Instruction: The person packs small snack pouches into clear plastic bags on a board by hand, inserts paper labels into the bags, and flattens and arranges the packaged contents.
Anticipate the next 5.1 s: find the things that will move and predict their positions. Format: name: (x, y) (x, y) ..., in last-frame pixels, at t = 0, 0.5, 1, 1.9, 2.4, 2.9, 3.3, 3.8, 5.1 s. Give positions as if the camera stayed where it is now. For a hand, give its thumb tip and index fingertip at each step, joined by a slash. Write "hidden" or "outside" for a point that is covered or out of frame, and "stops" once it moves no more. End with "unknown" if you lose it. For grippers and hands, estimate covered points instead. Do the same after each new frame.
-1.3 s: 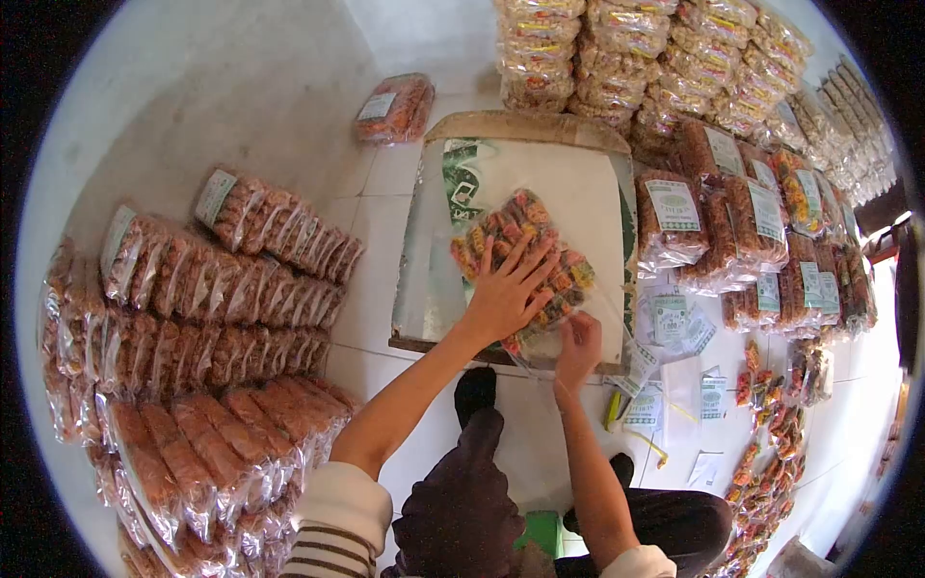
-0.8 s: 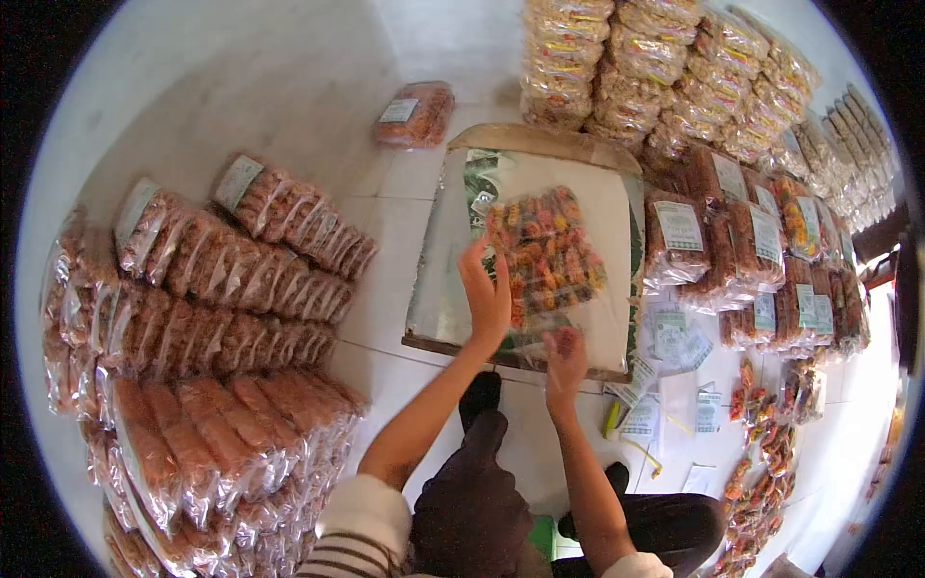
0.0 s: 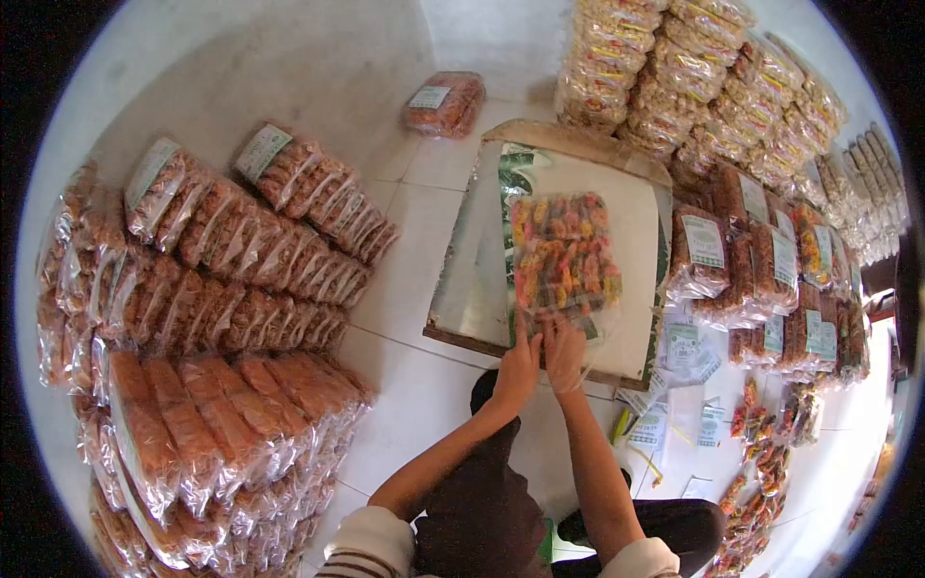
white and green paper label: hidden hidden hidden hidden hidden (667, 428) (661, 427) (730, 439) (603, 419)
left hand: (537, 335)/(515, 310) (541, 275)/(522, 244) (596, 291)/(611, 263) (623, 337)/(636, 295) (768, 467)/(771, 452) (666, 445)/(666, 436) (645, 450)/(658, 431) (706, 419)/(697, 415) (563, 397)/(571, 359)
right hand: (543, 319)/(545, 322) (583, 339)/(604, 323) (570, 334)/(586, 305) (619, 408)/(617, 396) (782, 479)/(782, 469) (689, 463)/(687, 456) (656, 435)/(659, 435) (742, 450)/(743, 449) (600, 441)/(602, 432)

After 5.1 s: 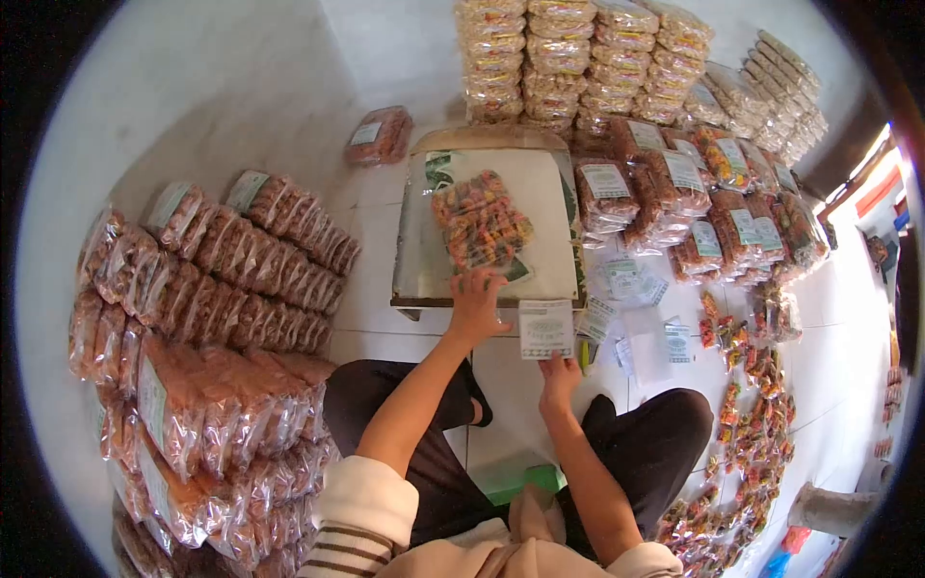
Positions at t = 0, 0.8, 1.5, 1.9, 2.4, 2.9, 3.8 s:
white and green paper label: (546, 328) (509, 278) (495, 256) (496, 255) (491, 244) (483, 230) (479, 231)
left hand: (508, 320)/(501, 282) (496, 296)/(490, 286) (461, 220)/(465, 206) (469, 221)/(473, 203) (467, 223)/(467, 200) (472, 227)/(465, 201) (558, 235)/(558, 218)
right hand: (554, 353)/(555, 347) (524, 298)/(519, 294) (516, 310)/(514, 281) (516, 283)/(502, 262) (509, 275)/(493, 247) (497, 264)/(483, 233) (627, 332)/(619, 321)

